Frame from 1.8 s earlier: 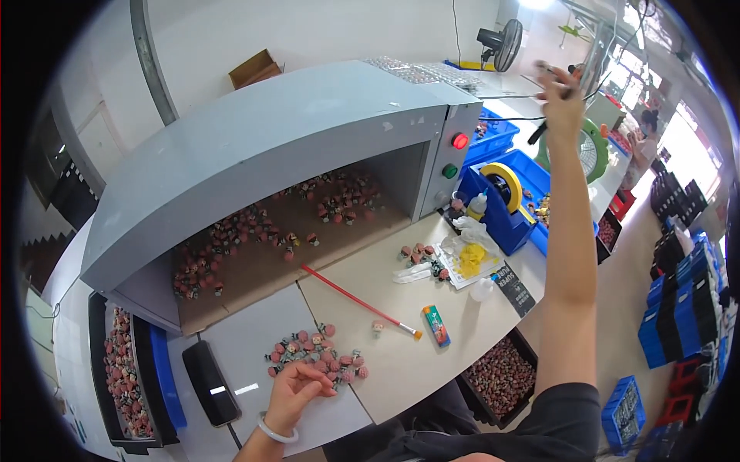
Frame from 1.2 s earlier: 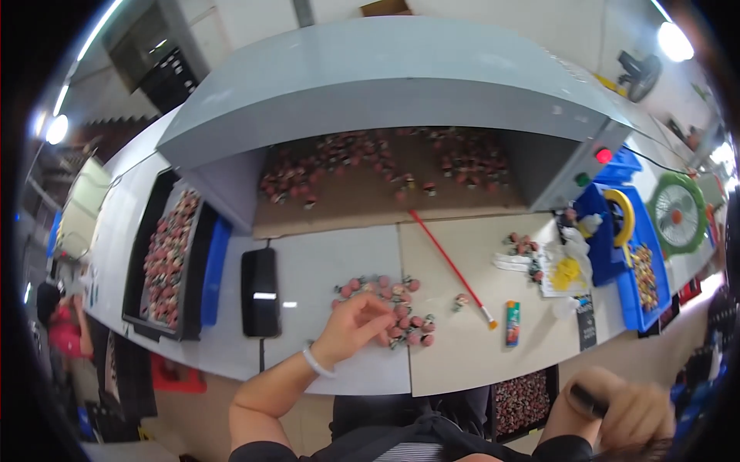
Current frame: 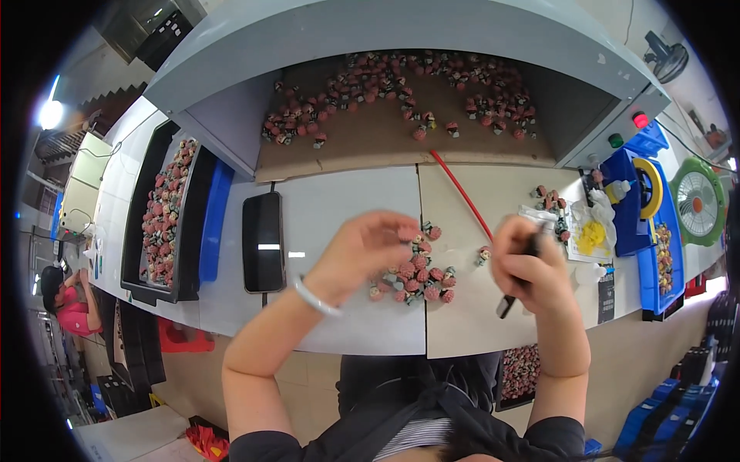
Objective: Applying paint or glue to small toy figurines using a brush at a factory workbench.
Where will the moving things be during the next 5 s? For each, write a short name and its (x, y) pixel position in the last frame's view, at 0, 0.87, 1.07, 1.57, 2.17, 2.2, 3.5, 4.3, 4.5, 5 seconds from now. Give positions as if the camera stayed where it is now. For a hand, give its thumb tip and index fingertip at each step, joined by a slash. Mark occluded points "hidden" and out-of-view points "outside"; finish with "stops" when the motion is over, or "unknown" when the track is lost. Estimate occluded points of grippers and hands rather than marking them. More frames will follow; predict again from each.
red-handled paintbrush: (468, 203) (468, 203) (471, 203) (565, 234) (527, 236) (530, 237) (470, 195) stops
black craft knife: (521, 273) (490, 252) (495, 237) (549, 251) (518, 248) (530, 251) (450, 282) (462, 288) (451, 287) (460, 291)
pink-haired toy figurine: (407, 234) (413, 282) (412, 278) (417, 277) (412, 283) (411, 282) (413, 279) (416, 285) stops
left hand: (404, 251)/(411, 222) (414, 307)/(416, 265) (412, 302)/(414, 264) (421, 299)/(411, 268) (419, 300)/(401, 272) (418, 299)/(399, 273) (410, 286)/(418, 270) (408, 289)/(420, 270) (415, 300)/(421, 269) (417, 307)/(421, 276)
right hand: (506, 264)/(505, 258) (474, 255)/(471, 252) (482, 243)/(492, 236) (521, 235)/(524, 236) (485, 258)/(489, 258) (497, 253)/(498, 255) (440, 286)/(441, 273) (435, 295)/(457, 287) (429, 300)/(450, 286) (430, 303)/(450, 294)

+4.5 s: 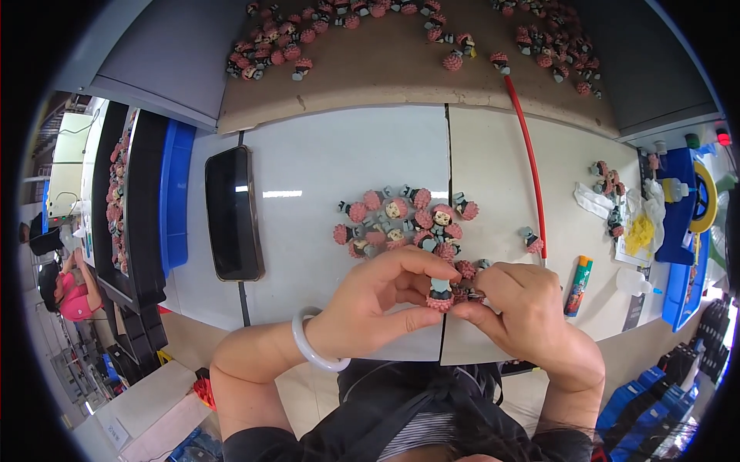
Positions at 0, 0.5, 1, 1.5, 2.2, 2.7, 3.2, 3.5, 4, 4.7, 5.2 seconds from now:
red-handled paintbrush: (534, 171) (534, 171) (534, 171) (574, 165) (630, 334) (620, 265) (537, 175) stops
black craft knife: (483, 297) (493, 297) (531, 249) (574, 206) (601, 326) (592, 274) (527, 255) (492, 290) (479, 298) (475, 301) (515, 278)
pink-haired toy figurine: (439, 296) (439, 298) (431, 276) (443, 280) (435, 285) (441, 300) (434, 296) (440, 296) (438, 303) (437, 310) (426, 307)
left hand: (434, 317)/(447, 273) (434, 318)/(445, 280) (430, 300)/(438, 257) (442, 298)/(450, 258) (436, 305)/(435, 266) (438, 320)/(441, 278) (432, 315)/(447, 269) (432, 321)/(443, 266) (434, 324)/(447, 277) (439, 334)/(448, 290) (439, 338)/(445, 293)
right hand: (452, 312)/(482, 293) (452, 310)/(479, 300) (511, 249)/(527, 238) (570, 203)/(577, 199) (567, 312)/(575, 291) (557, 252)/(568, 254) (525, 259)/(524, 247) (481, 292)/(478, 278) (457, 309)/(468, 288) (451, 318)/(470, 295) (492, 271)/(510, 257)

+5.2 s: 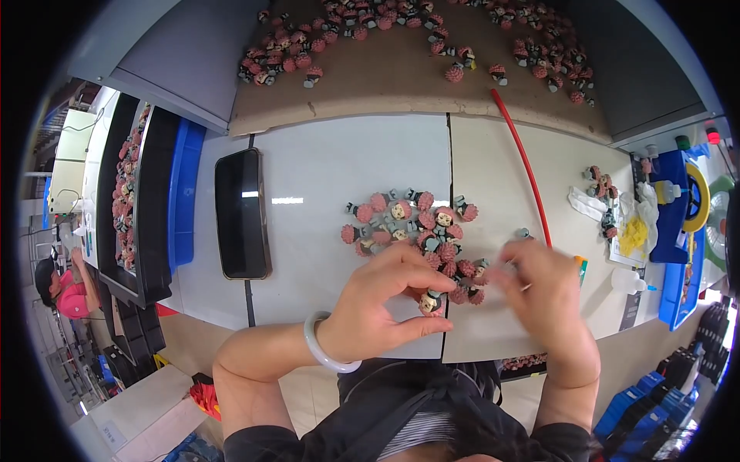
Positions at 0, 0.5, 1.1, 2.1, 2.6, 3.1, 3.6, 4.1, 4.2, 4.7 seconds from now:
red-handled paintbrush: (532, 178) (551, 172) (577, 316) (586, 176) (545, 175) stops
black craft knife: (515, 275) (561, 223) (556, 326) (591, 231) (488, 282) (481, 296) (473, 302) (475, 307) (474, 306) (515, 264)
pink-haired toy figurine: (431, 301) (425, 296) (426, 302) (433, 281) (437, 286) (441, 296) (439, 301) (445, 305) (443, 304) (438, 294)
left hand: (443, 332)/(449, 287) (442, 313)/(448, 279) (441, 312)/(441, 282) (442, 308)/(449, 259) (425, 296)/(443, 272) (431, 316)/(451, 278) (435, 321)/(450, 283) (435, 329)/(445, 289) (434, 329)/(445, 288) (436, 323)/(442, 279)
right hand: (492, 268)/(510, 254) (553, 227)/(557, 215) (527, 299)/(535, 299) (576, 229)/(587, 225) (485, 288)/(486, 276) (456, 310)/(477, 291) (449, 315)/(478, 299) (449, 327)/(470, 299) (450, 328)/(471, 300) (485, 270)/(507, 260)

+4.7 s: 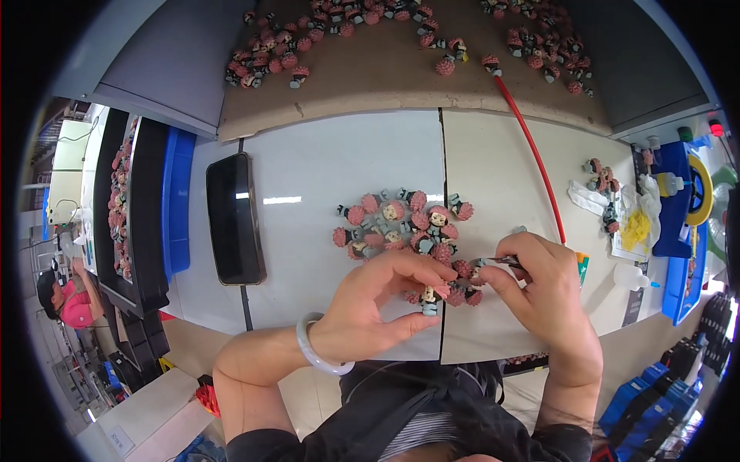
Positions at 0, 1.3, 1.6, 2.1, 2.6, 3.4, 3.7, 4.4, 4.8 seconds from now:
red-handled paintbrush: (542, 169) (542, 169) (542, 169) (542, 169) (542, 169) (542, 169) (542, 169) (588, 291) (633, 175)
black craft knife: (511, 264) (519, 252) (518, 250) (513, 252) (508, 254) (557, 216) (569, 208) (561, 314) (584, 241)
pink-haired toy figurine: (431, 298) (95, 230) hidden hidden hidden hidden hidden hidden hidden
pink-haired toy figurine: (414, 199) (414, 199) (414, 199) (428, 207) (441, 271) (438, 292) (439, 291) (437, 297) (451, 298)
left hand: (431, 326)/(435, 283) (114, 236)/(89, 206) (213, 181)/(215, 158) (422, 221)/(435, 198) (435, 298)/(443, 248) (447, 319)/(449, 266) (450, 320)/(450, 268) (444, 312)/(442, 280) (445, 326)/(443, 288)
right hand: (480, 271)/(503, 260) (493, 259)/(509, 245) (493, 258)/(510, 244) (490, 260)/(507, 247) (485, 264)/(499, 249) (532, 224)/(549, 215) (549, 216)/(566, 203) (537, 278)/(547, 271) (564, 230)/(568, 229)

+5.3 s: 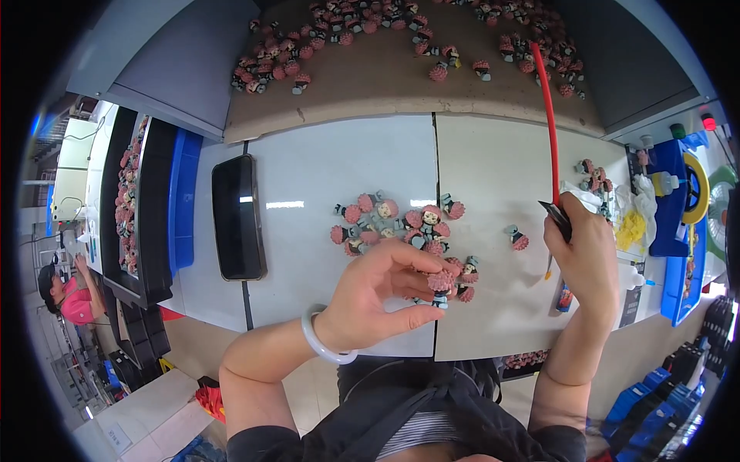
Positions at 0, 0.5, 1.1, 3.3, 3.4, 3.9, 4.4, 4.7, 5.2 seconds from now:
red-handled paintbrush: (554, 162) (608, 268) (600, 228) (581, 153) (536, 158) (513, 163) stops
black craft knife: (561, 223) (563, 264) (570, 252) (561, 226) (559, 214) (477, 275) (473, 294) stops
pink-haired toy figurine: (441, 286) (439, 280) (382, 260) hidden hidden hidden hidden hidden hidden
pink-haired toy figurine: (369, 201) (369, 201) (369, 201) (435, 280) (438, 284) (441, 278) (436, 284) stops
left hand: (432, 318)/(431, 268) (433, 310)/(448, 259) (383, 280)/(369, 216) (439, 306)/(442, 265) (436, 307)/(442, 264) (429, 305)/(442, 258) (430, 314)/(434, 270) (430, 312)/(435, 275) (432, 311)/(432, 270)
right hand: (553, 221)/(562, 219) (575, 265)/(569, 260) (537, 240)/(542, 246) (535, 225)/(549, 222) (542, 217)/(556, 210) (474, 280)/(473, 267) (459, 305)/(462, 281) (456, 305)/(459, 279) (457, 304)/(456, 275)

